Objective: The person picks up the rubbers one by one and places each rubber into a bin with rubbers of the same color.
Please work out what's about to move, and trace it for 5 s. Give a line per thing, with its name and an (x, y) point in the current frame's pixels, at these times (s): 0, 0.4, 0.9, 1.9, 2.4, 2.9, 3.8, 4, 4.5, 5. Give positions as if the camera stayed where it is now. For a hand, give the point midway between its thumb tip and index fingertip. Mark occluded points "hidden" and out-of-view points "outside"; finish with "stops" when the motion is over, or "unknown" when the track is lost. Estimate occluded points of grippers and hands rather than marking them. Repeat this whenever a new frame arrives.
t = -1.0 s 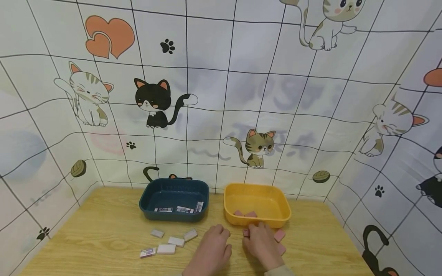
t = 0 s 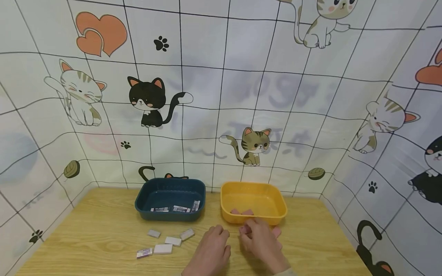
pink rubber: (244, 229) (252, 220) (259, 210) (259, 212) hidden hidden (260, 213) stops
left hand: (231, 245) (235, 246) (237, 247) (238, 247) (236, 242) (224, 236) (197, 233) (195, 233) (192, 234) (188, 233)
right hand: (245, 232) (254, 221) (261, 212) (264, 207) (258, 207) (248, 215) (232, 227) (230, 228) (226, 232) (224, 233)

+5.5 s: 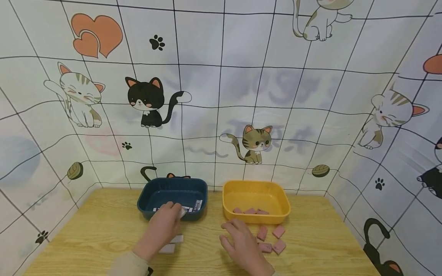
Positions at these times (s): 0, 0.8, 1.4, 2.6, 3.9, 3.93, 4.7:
white rubber: (182, 212) (163, 196) (159, 201) hidden (153, 205) stops
left hand: (181, 216) (163, 198) (160, 200) (166, 199) (196, 218) (197, 219) (213, 232)
right hand: (224, 233) (216, 233) (210, 239) (221, 235) (253, 230) (253, 230) (254, 249)

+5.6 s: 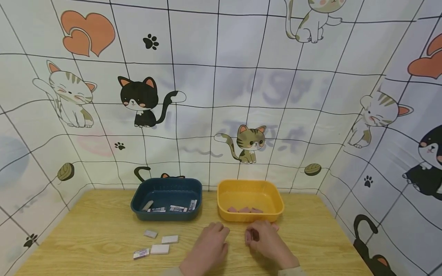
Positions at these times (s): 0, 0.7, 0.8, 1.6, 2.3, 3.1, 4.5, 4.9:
pink rubber: (249, 238) (263, 220) (266, 216) (269, 203) (269, 205) stops
left hand: (230, 241) (238, 242) (240, 243) (243, 245) (242, 245) (218, 238) (176, 239) (174, 238)
right hand: (250, 241) (265, 223) (267, 219) (271, 206) (263, 203) (244, 213) (224, 230) (219, 232)

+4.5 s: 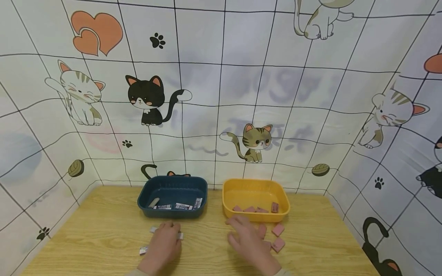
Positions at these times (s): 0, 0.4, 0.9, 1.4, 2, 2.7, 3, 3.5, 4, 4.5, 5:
white rubber: (179, 236) (179, 235) (176, 225) (171, 208) (170, 197) (168, 199) (169, 199) (167, 197) stops
left hand: (181, 236) (180, 235) (177, 226) (171, 211) (170, 199) (168, 201) (169, 200) (168, 198) (173, 201) (181, 206) (193, 215)
right hand: (229, 229) (224, 231) (220, 233) (218, 235) (216, 239) (209, 244) (210, 245) (218, 240) (232, 230) (247, 227) (258, 231)

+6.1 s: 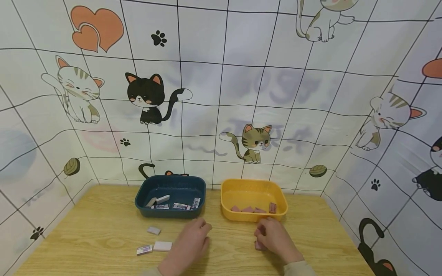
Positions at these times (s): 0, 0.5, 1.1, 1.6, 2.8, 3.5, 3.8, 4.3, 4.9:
pink rubber: (260, 231) (263, 229) (265, 217) (261, 207) (256, 205) stops
left hand: (212, 235) (222, 241) (232, 243) (236, 246) (233, 246) (216, 248) (208, 246) (194, 245) (178, 244)
right hand: (261, 233) (262, 233) (264, 220) (263, 208) (256, 204) (240, 211) (236, 214) (230, 222) (227, 225)

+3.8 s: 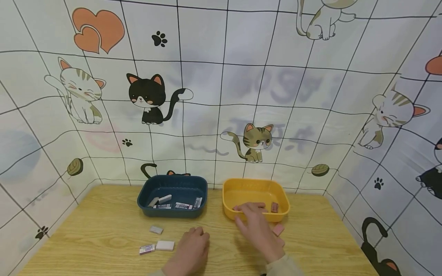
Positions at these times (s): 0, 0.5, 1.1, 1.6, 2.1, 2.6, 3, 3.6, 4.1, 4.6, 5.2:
white rubber: (165, 245) (165, 245) hidden hidden (170, 242) (170, 227) (176, 209) (183, 196) stops
left hand: (209, 245) (196, 244) (181, 243) (174, 243) (171, 241) (170, 227) (177, 210) (185, 197) (185, 197) (183, 195) (187, 201)
right hand: (237, 214) (232, 221) (229, 225) (229, 226) (229, 227) (228, 229) (225, 229) (222, 229) (220, 232) (220, 232) (227, 231)

